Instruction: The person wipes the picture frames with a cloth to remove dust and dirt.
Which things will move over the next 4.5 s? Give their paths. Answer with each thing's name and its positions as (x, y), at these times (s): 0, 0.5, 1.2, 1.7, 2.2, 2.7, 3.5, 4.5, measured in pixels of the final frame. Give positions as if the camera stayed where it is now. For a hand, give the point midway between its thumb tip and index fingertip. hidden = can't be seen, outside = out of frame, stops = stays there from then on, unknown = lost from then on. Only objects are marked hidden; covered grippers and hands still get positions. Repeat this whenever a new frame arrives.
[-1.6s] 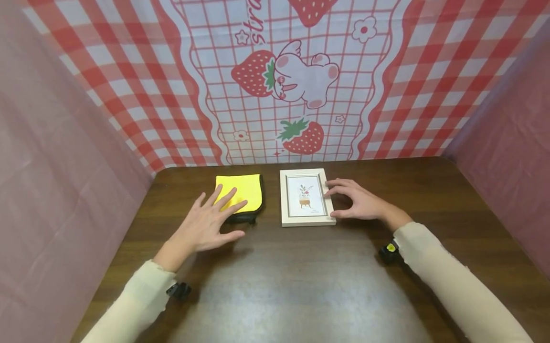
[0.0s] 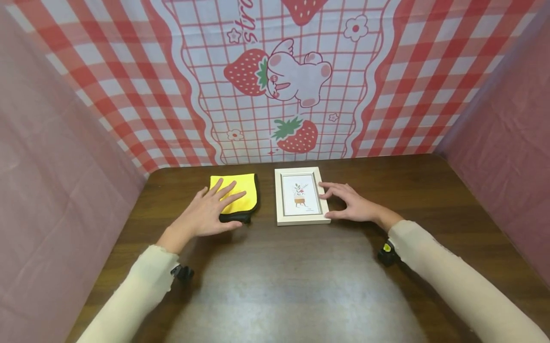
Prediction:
yellow cloth with black trim: (234, 194) (234, 194) (234, 194) (233, 193) (234, 185) (240, 178) (260, 174) (265, 176)
left hand: (249, 207) (252, 205) (248, 200) (246, 198) (243, 187) (251, 180) (272, 176) (276, 180)

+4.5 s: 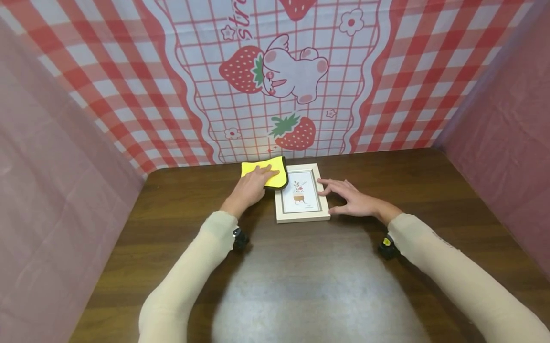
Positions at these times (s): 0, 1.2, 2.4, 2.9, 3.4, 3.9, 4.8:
yellow cloth with black trim: (264, 174) (278, 168) (293, 167) (281, 169) (274, 170) (279, 170) (294, 167)
left hand: (275, 178) (293, 174) (305, 176) (291, 175) (281, 175) (289, 176) (307, 176)

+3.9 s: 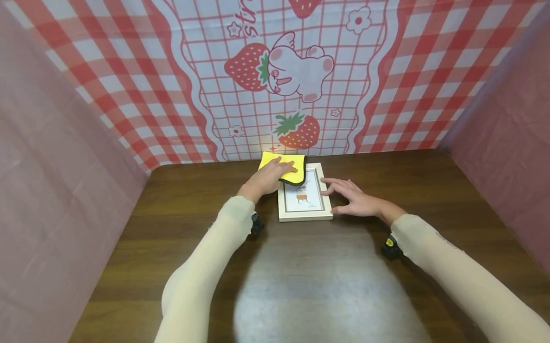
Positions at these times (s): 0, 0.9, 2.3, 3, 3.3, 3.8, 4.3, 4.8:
yellow cloth with black trim: (282, 169) (297, 166) (283, 167) (283, 158) (284, 155) (283, 160) stops
left hand: (292, 175) (311, 175) (294, 174) (292, 160) (292, 157) (293, 163) (294, 164) (298, 161)

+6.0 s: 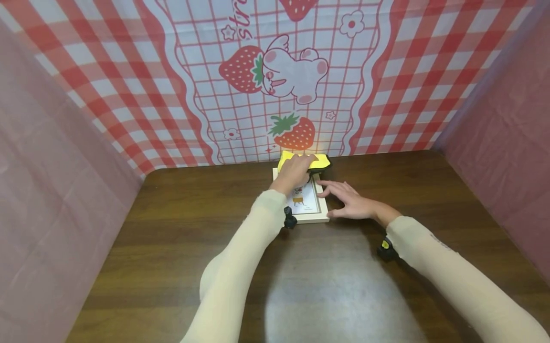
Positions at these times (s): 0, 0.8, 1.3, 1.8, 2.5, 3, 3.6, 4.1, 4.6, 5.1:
yellow cloth with black trim: (304, 164) (292, 164) (280, 164) (284, 164) (303, 164) (302, 164) (282, 164) (277, 163) (273, 161) (265, 167)
left hand: (316, 166) (303, 168) (291, 167) (297, 166) (316, 168) (313, 169) (291, 168) (285, 164) (281, 161) (272, 165)

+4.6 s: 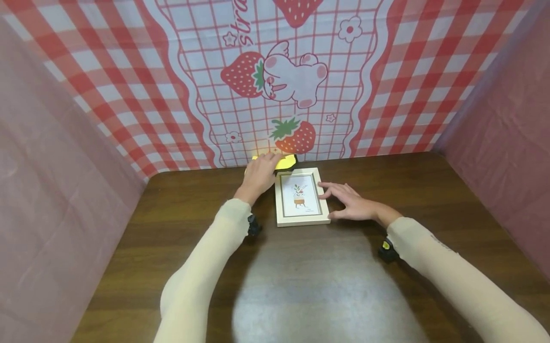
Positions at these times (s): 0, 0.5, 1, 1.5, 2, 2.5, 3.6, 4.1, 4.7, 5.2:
yellow cloth with black trim: (274, 163) (267, 169) (267, 176) (267, 177) (268, 183) (268, 198) (269, 219) (270, 212) (270, 194) (269, 182)
left hand: (282, 164) (273, 168) (276, 179) (277, 180) (277, 187) (278, 204) (279, 225) (280, 217) (281, 199) (280, 185)

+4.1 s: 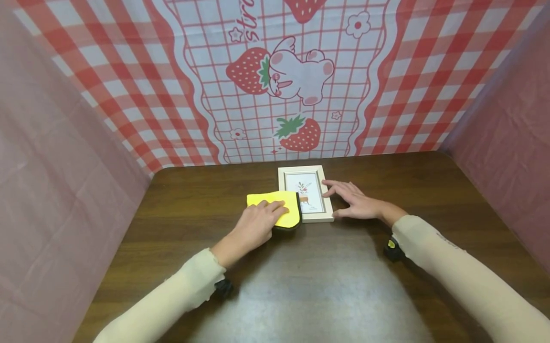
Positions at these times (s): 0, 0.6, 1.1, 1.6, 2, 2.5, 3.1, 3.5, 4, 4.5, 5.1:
yellow cloth with black trim: (274, 210) (274, 192) (273, 180) (273, 179) (274, 188) (274, 204) (274, 213) (275, 209) (275, 195) (275, 182) (272, 172)
left hand: (283, 215) (285, 197) (284, 183) (284, 184) (284, 192) (284, 209) (284, 219) (285, 214) (286, 200) (286, 185) (282, 171)

